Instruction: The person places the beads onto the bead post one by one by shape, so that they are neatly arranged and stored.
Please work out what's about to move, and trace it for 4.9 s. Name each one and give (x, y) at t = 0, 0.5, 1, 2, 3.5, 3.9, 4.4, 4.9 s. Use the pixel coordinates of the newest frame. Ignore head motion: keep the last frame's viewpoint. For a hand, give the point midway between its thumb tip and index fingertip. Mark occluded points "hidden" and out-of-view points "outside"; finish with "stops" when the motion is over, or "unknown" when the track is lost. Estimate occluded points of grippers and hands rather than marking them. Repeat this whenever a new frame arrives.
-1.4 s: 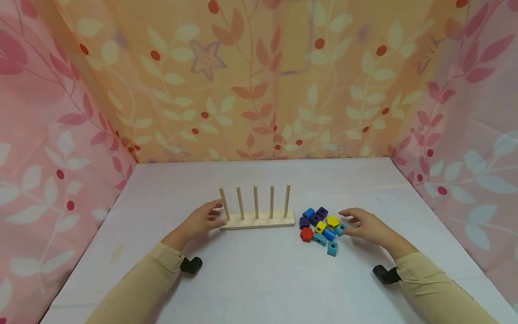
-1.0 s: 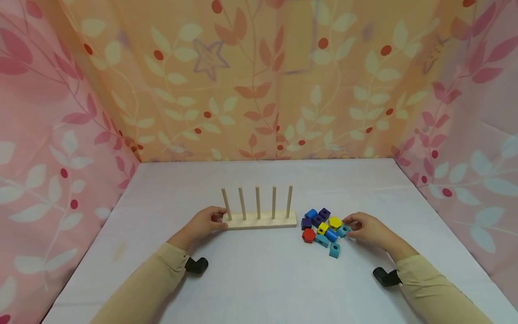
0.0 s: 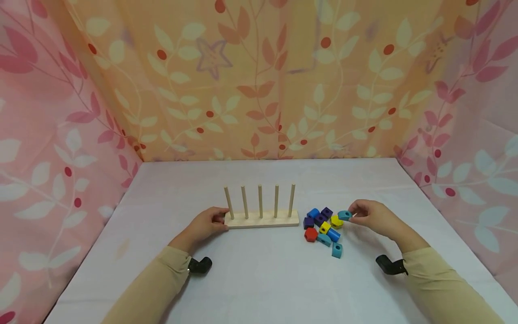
teal triangular bead: (345, 215) (311, 186) (281, 171) (228, 177) (226, 190) (227, 194) (230, 207) (232, 212)
right hand: (348, 219) (315, 189) (284, 174) (230, 180) (228, 189) (229, 195) (231, 207) (234, 211)

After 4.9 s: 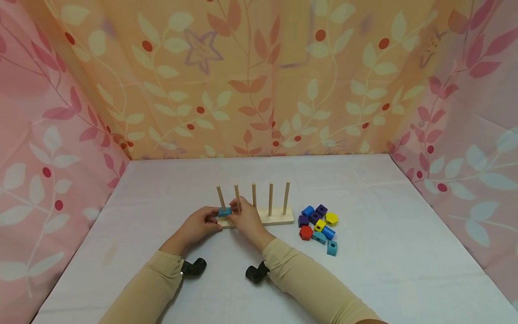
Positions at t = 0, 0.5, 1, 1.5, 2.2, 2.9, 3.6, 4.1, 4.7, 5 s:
right hand: (227, 211) (229, 212) (229, 211) (230, 211) (242, 213) (294, 215) (318, 234) (319, 243) stops

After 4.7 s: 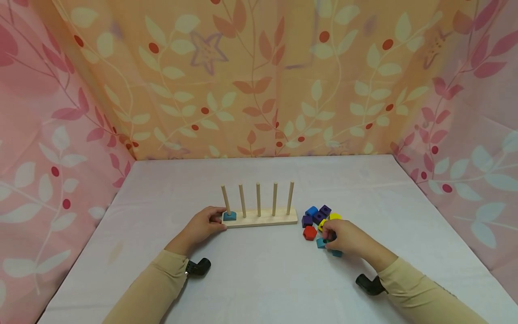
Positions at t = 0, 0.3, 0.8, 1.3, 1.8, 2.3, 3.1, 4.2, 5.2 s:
teal triangular bead: (322, 243) (323, 243) (319, 238) (310, 217) (281, 196) (246, 186) (224, 183) (225, 196) (229, 212)
right hand: (325, 245) (326, 245) (323, 240) (313, 220) (283, 199) (246, 188) (222, 183) (226, 194) (231, 213)

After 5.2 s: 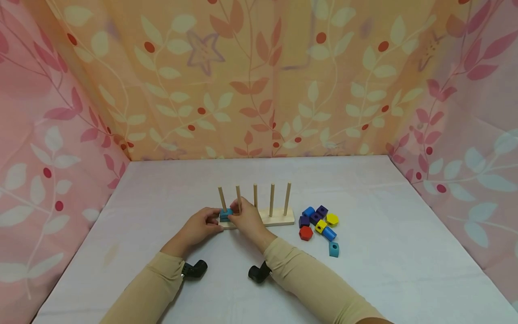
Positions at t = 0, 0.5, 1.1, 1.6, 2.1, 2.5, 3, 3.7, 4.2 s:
blue cylindrical bead: (329, 234) (329, 234) (329, 234) (329, 234) (329, 234) (329, 234) (329, 235) (327, 227) (316, 208)
right hand: (228, 214) (229, 210) (242, 212) (280, 210) (314, 214) (322, 221) (323, 235) (323, 227) (310, 208)

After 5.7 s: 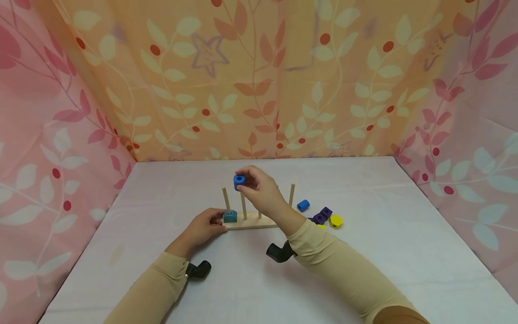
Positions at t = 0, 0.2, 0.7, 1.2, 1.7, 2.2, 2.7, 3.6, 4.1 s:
blue cylindrical bead: (240, 182) (238, 182) (238, 180) (239, 183) (242, 196) (244, 207) (244, 214) stops
right hand: (234, 181) (233, 180) (233, 179) (236, 178) (238, 196) (239, 206) (241, 211) (295, 220) (328, 236)

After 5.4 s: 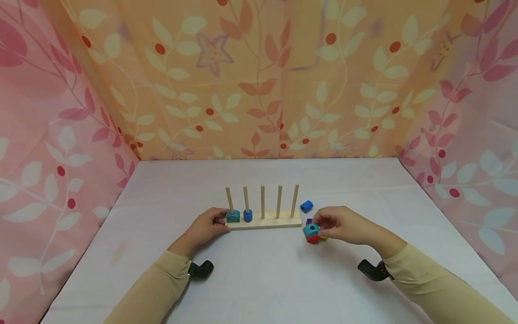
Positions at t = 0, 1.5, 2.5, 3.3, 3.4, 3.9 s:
teal triangular bead: (312, 230) (228, 183) (228, 191) (231, 208) stops
right hand: (315, 233) (230, 185) (230, 192) (233, 208) (234, 209) (237, 205)

